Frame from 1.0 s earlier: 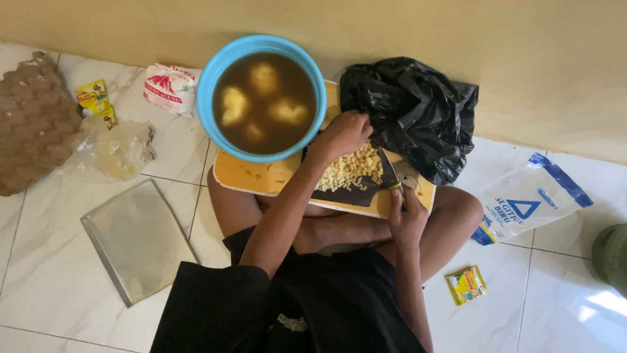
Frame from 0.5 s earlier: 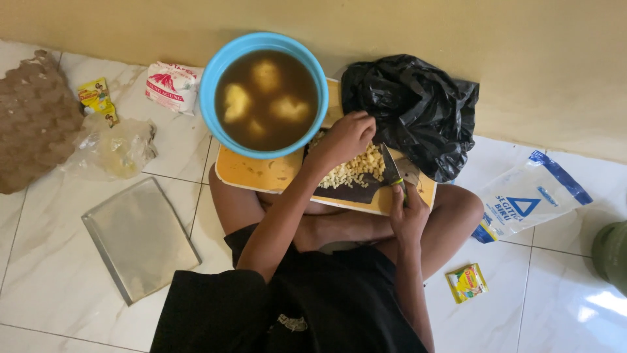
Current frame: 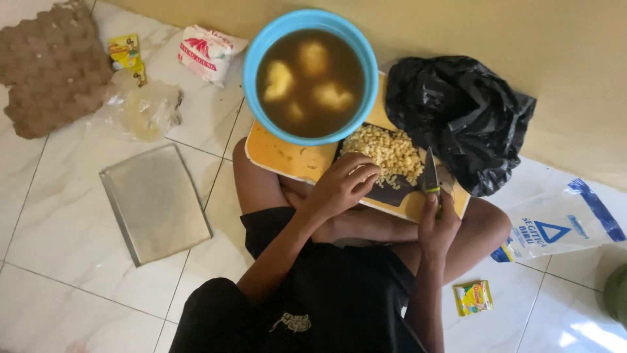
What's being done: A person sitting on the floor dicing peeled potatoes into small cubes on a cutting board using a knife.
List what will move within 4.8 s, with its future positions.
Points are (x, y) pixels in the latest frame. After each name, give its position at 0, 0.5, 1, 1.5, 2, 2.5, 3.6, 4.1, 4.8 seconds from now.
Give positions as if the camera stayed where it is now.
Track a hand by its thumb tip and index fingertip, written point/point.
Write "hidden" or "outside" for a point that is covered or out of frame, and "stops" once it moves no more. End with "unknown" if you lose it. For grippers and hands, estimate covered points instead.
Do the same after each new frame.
knife with green handle: (431, 180) (424, 172) (422, 172) (427, 168) (434, 170) (449, 162) (460, 182) (433, 174) (429, 152)
pile of diced potato: (386, 153) (376, 147) (380, 146) (386, 146) (396, 147) (404, 149) (394, 156) (394, 153) (389, 159)
left hand: (364, 169)/(356, 144) (374, 169)/(338, 128) (386, 157)/(345, 120) (391, 157)/(354, 120) (404, 155)/(374, 116) (383, 147)/(376, 118) (386, 165)/(419, 158) (388, 139)/(418, 117) (386, 126)/(416, 94)
right hand: (428, 196)/(425, 191) (424, 187)/(422, 184) (423, 189)/(420, 183) (433, 185)/(434, 171) (436, 188)/(440, 172) (432, 176)/(432, 175) (432, 186)/(437, 173) (413, 181)/(411, 172) (400, 161)/(406, 152)

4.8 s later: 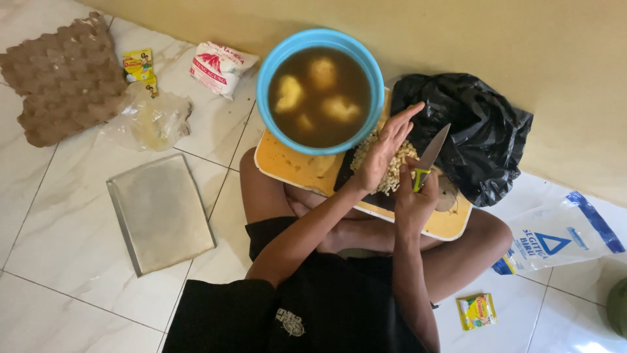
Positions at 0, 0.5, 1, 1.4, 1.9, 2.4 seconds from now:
knife with green handle: (428, 159) (430, 155) (422, 164) (429, 156) (436, 172) (386, 202)
pile of diced potato: (390, 164) (380, 163) (372, 160) (387, 178) (388, 161) (388, 161)
small peeled potato piece: (305, 123) (305, 123) (305, 123) (305, 123) (313, 123) (322, 123)
left hand: (388, 131)/(417, 103) (373, 140)/(422, 108) (390, 145)/(424, 109) (398, 156)/(410, 141) (313, 134)/(316, 123) (315, 133)/(321, 112)
right hand: (401, 167)/(406, 158) (402, 168)/(402, 161) (394, 167)/(399, 160) (400, 167)/(408, 161) (418, 183)/(416, 182) (392, 217)/(391, 205)

